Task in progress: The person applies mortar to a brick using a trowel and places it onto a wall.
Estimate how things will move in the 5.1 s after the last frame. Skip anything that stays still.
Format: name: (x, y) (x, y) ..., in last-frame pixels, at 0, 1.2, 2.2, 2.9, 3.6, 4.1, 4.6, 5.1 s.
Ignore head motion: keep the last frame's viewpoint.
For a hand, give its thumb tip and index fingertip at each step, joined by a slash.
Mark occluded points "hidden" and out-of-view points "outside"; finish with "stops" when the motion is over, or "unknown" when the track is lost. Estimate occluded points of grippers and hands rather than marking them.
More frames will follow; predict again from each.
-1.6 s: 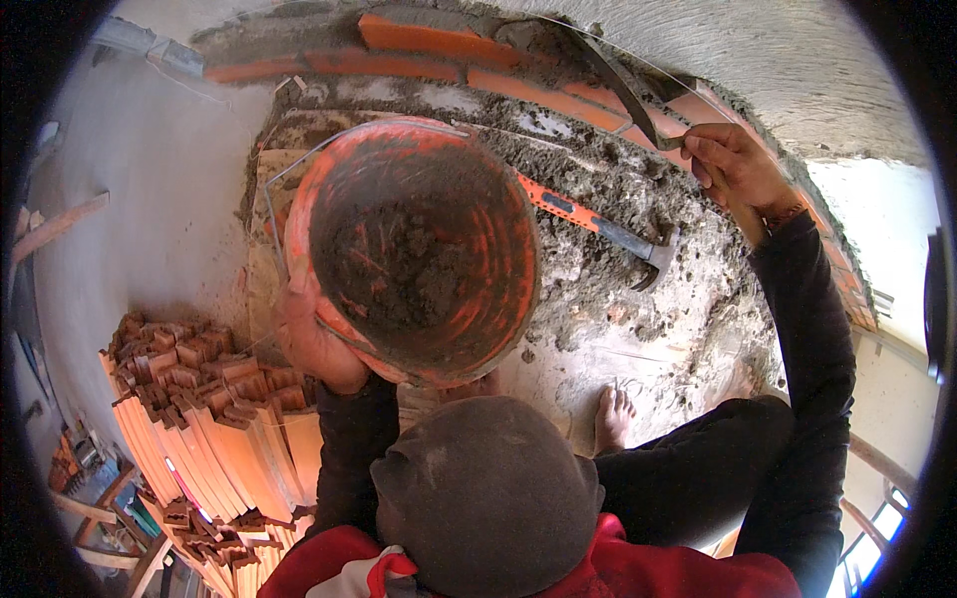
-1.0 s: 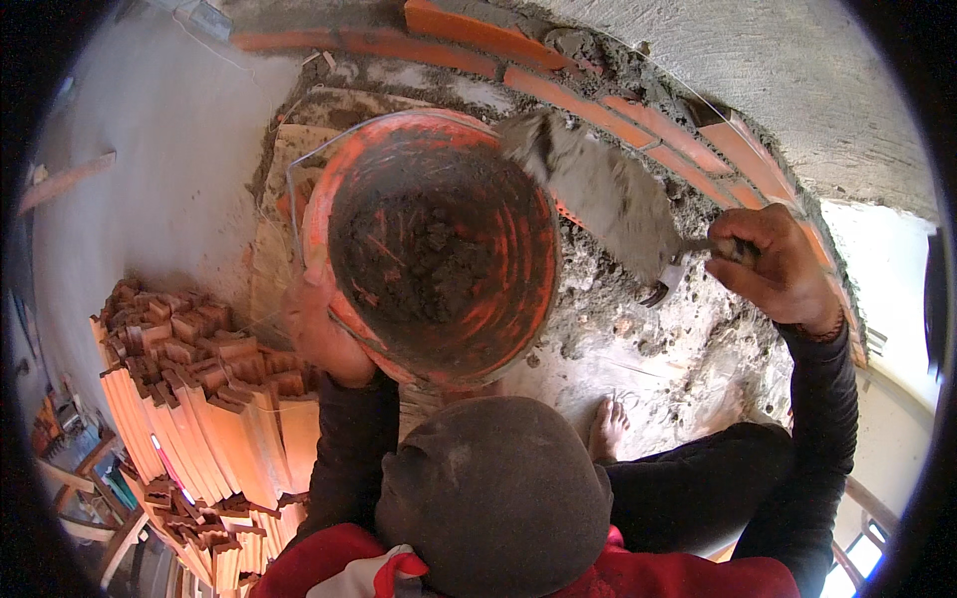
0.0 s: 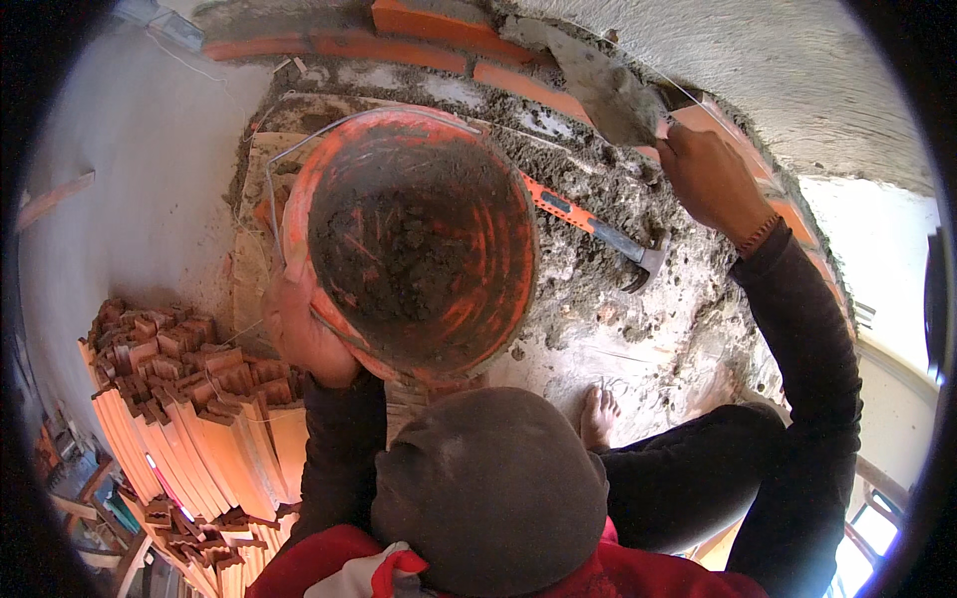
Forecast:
steel trowel with wooden handle: (631, 108) (567, 96) (596, 188) (517, 286) (554, 111) (557, 72) (571, 85) (665, 161)
left hand: (284, 274)/(311, 240) (274, 264)/(288, 231) (319, 253)/(336, 231) (311, 276)/(327, 233) (272, 289)/(292, 255) (272, 281)/(281, 249) (265, 271)/(285, 237) (258, 266)/(281, 231)
right hand: (659, 144)/(676, 154) (569, 164)/(585, 153) (652, 242)/(654, 221) (582, 304)/(583, 286) (610, 144)/(614, 156) (579, 138)/(592, 123) (596, 155)/(609, 143) (668, 213)/(678, 206)

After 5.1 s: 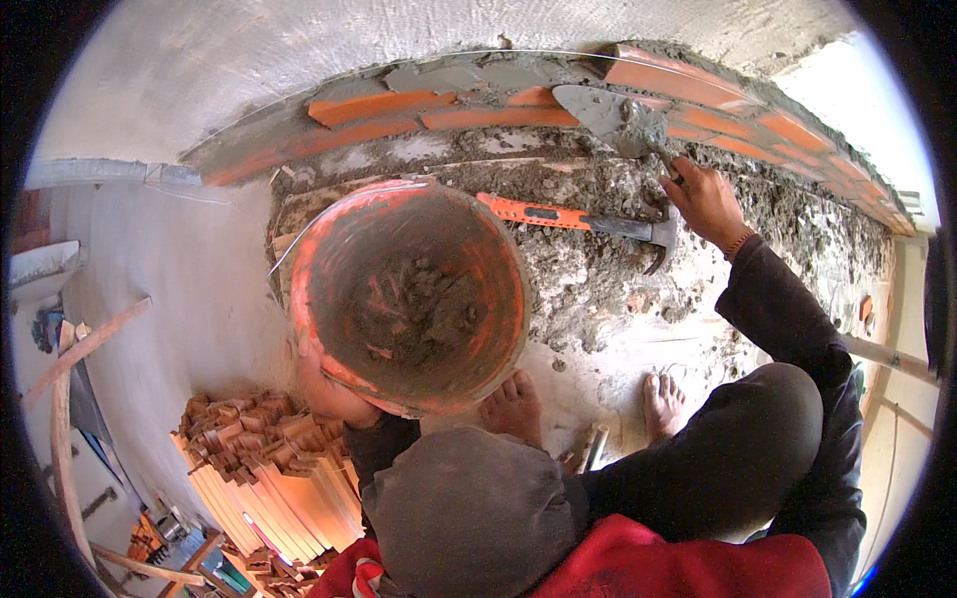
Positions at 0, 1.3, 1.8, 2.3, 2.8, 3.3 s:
orange mortar bucket: (410, 296) (801, 262) (795, 295) (782, 334) (777, 308) (740, 253)
steel trowel with wooden handle: (631, 129) (774, 390) (773, 416) (808, 373) (804, 317) (804, 317)
left hand: (299, 346)/(312, 314) (844, 188)/(837, 191) (829, 254)/(824, 257) (822, 278)/(816, 282) (827, 261)/(821, 256) (769, 185)/(772, 195)
right hand: (661, 178)/(671, 166) (755, 422)/(758, 418) (752, 444)/(741, 456) (791, 405)/(787, 408) (839, 454)/(842, 450) (739, 541)/(746, 536)

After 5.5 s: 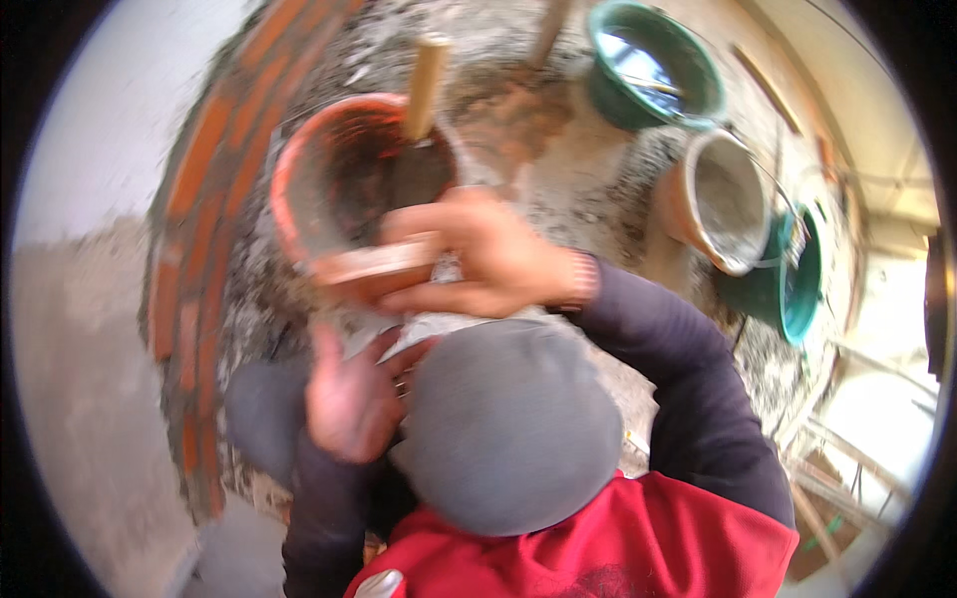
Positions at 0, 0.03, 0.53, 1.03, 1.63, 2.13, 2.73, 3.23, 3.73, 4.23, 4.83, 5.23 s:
steel trowel with wooden handle: (419, 149) (419, 149) (411, 167) (438, 141) (431, 133) (495, 170) (490, 173) (501, 187) (484, 241) (527, 182) (518, 191) (479, 238)
long grooved orange brick: (377, 269) (342, 281) (226, 352) (232, 258) (303, 210) (359, 228) (374, 239) (380, 238) (386, 239) (382, 237) (390, 237) (356, 232)
left hand: (309, 322)/(410, 324) (299, 323)/(394, 317) (166, 361)/(201, 317) (173, 224)/(229, 205) (279, 164)/(324, 157) (316, 180)/(364, 152) (332, 216)/(377, 193) (339, 221)/(373, 197) (342, 217)/(386, 189) (336, 216)/(378, 191) (353, 211)/(397, 189) (313, 198)/(363, 172)
right hand: (400, 311)/(397, 268) (385, 319)/(381, 281) (378, 143)/(365, 126) (451, 106)/(459, 101) (456, 135)/(467, 132) (535, 177)/(546, 162) (527, 195)/(542, 182) (528, 201)/(556, 187) (516, 244)/(541, 235) (543, 227)/(554, 214) (543, 207)/(571, 197) (516, 240)/(545, 239)

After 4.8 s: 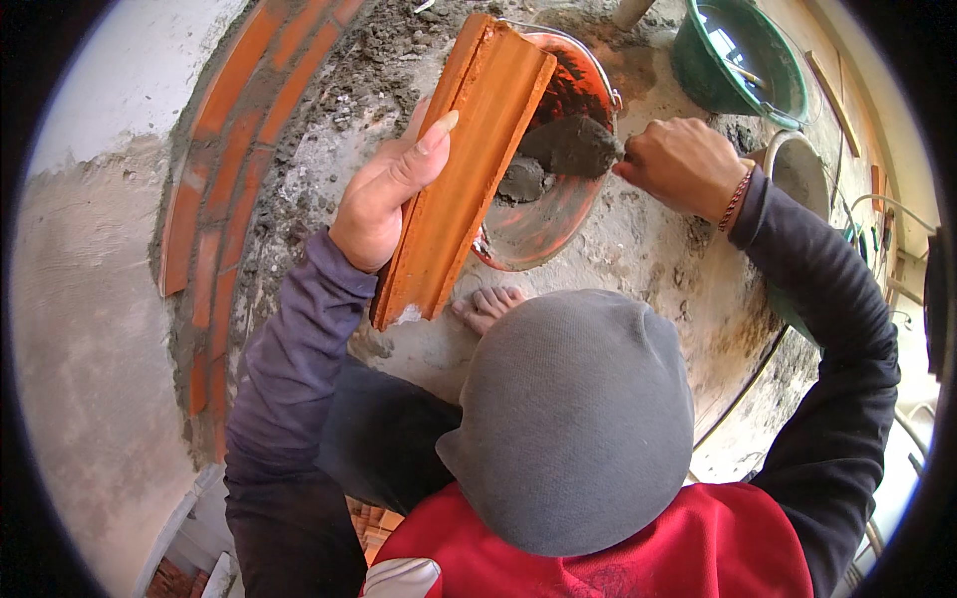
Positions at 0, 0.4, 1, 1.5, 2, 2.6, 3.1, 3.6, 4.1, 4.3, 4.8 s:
steel trowel with wooden handle: (588, 147) (540, 191) (566, 158) (557, 148) (533, 161) (467, 13) (450, 4) (431, 63) (452, 74) (458, 129) (511, 58)
long grooved orange brick: (459, 170) (416, 161) (455, 162) (429, 161) (357, 164) (331, 133) (374, 114) (361, 129) (339, 120) (336, 126) (319, 126)
left hand: (419, 132)/(469, 118) (368, 113)/(429, 94) (419, 125)/(472, 111) (391, 115)/(452, 103) (305, 117)/(375, 103) (230, 149)/(329, 87) (267, 114)/(359, 47) (258, 102)/(331, 49) (243, 102)/(321, 46) (243, 97)/(310, 42) (231, 102)/(307, 52)
right hand: (622, 167)/(652, 162) (592, 197)/(619, 202) (603, 166)/(622, 167) (597, 163)/(620, 151) (599, 161)/(635, 195) (617, 187)/(582, 159) (595, 212)/(572, 131) (576, 120)/(619, 126) (627, 97)/(674, 178) (623, 137)/(665, 209) (660, 137)/(701, 171)

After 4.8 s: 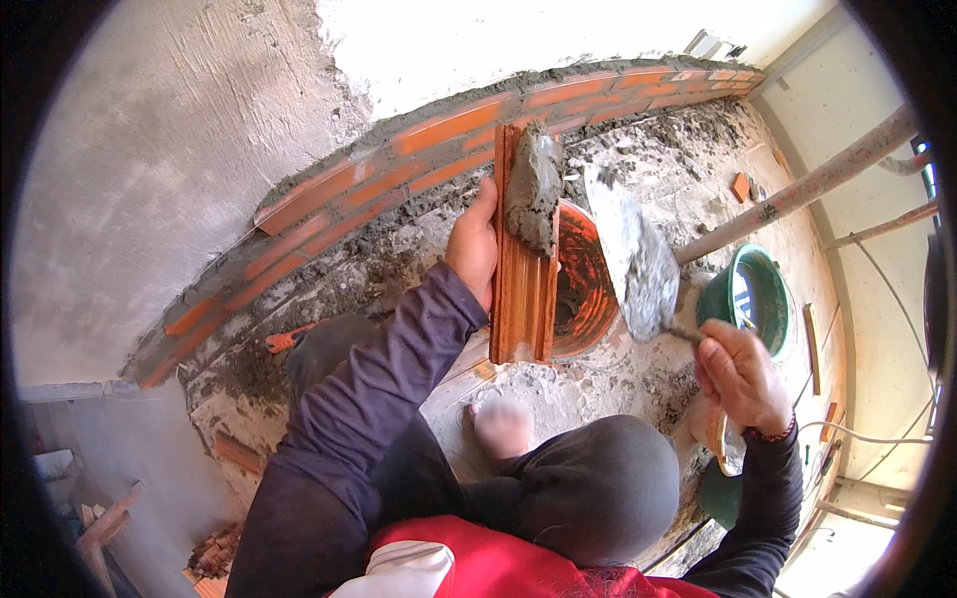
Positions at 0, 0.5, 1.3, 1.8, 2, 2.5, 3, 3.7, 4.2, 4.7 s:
steel trowel with wooden handle: (649, 284) (629, 283) (580, 291) (633, 278) (606, 257) (603, 295) (587, 338) (661, 278) (682, 275) (619, 333)
long grooved orange brick: (526, 242) (526, 247) (512, 253) (437, 238) (434, 255) (522, 288) (511, 284) (490, 225) (535, 207) (504, 211)
left hand: (490, 176)/(548, 192) (489, 182)/(546, 197) (482, 175)/(538, 181) (412, 172)/(454, 176) (421, 193)/(455, 201) (505, 210)/(545, 233) (497, 209)/(533, 225) (435, 179)/(479, 165) (470, 164)/(518, 150) (454, 162)/(499, 151)
right hand: (694, 348)/(702, 369) (699, 318)/(706, 335) (639, 331)/(646, 364) (672, 330)/(678, 323) (652, 287)/(651, 283) (636, 300)/(636, 298) (629, 351)/(628, 348) (665, 390)/(664, 360) (684, 392)/(687, 368) (680, 382)/(687, 403)

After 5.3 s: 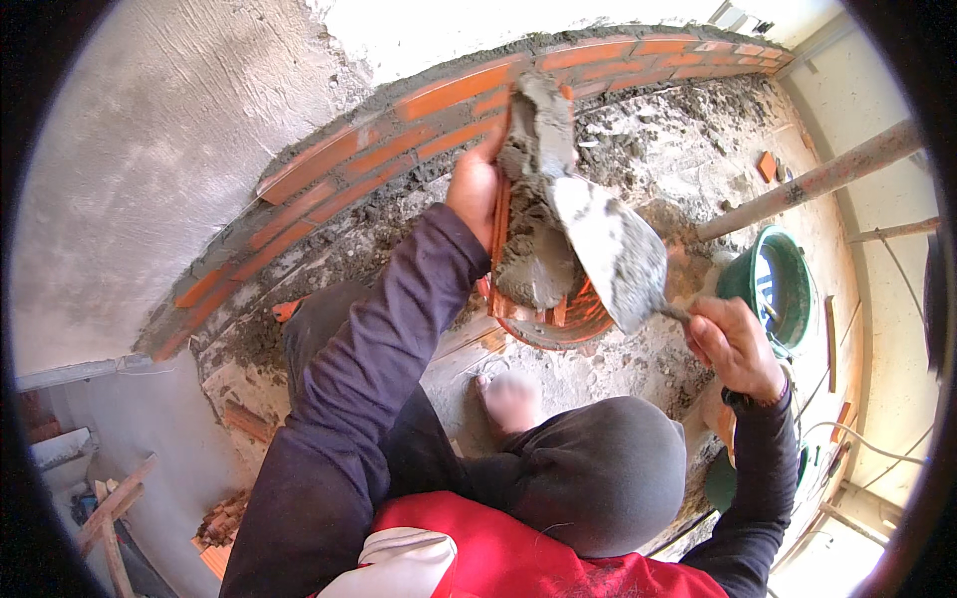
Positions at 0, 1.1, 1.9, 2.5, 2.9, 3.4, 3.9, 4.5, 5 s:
steel trowel with wooden handle: (628, 272) (581, 275) (619, 270) (633, 170) (576, 220) (530, 285) (551, 304) (573, 232) (553, 171)
long grooved orange brick: (534, 197) (477, 263) (468, 246) (435, 242) (435, 274) (418, 244) (386, 226) (404, 218) (417, 243)
left hand: (507, 120)/(566, 134) (456, 197)/(490, 210) (429, 181)/(473, 184) (378, 168)/(450, 162) (388, 201)/(450, 199) (353, 178)/(417, 161) (307, 161)/(372, 136) (327, 165)/(390, 139) (334, 184)/(410, 155)
right hand: (694, 325)/(702, 346) (619, 286)/(626, 291) (676, 344)/(670, 310) (650, 268)/(654, 254) (660, 238)/(676, 257) (623, 304)/(646, 318) (651, 306)/(664, 304) (685, 236)/(712, 235) (658, 178)/(682, 188)

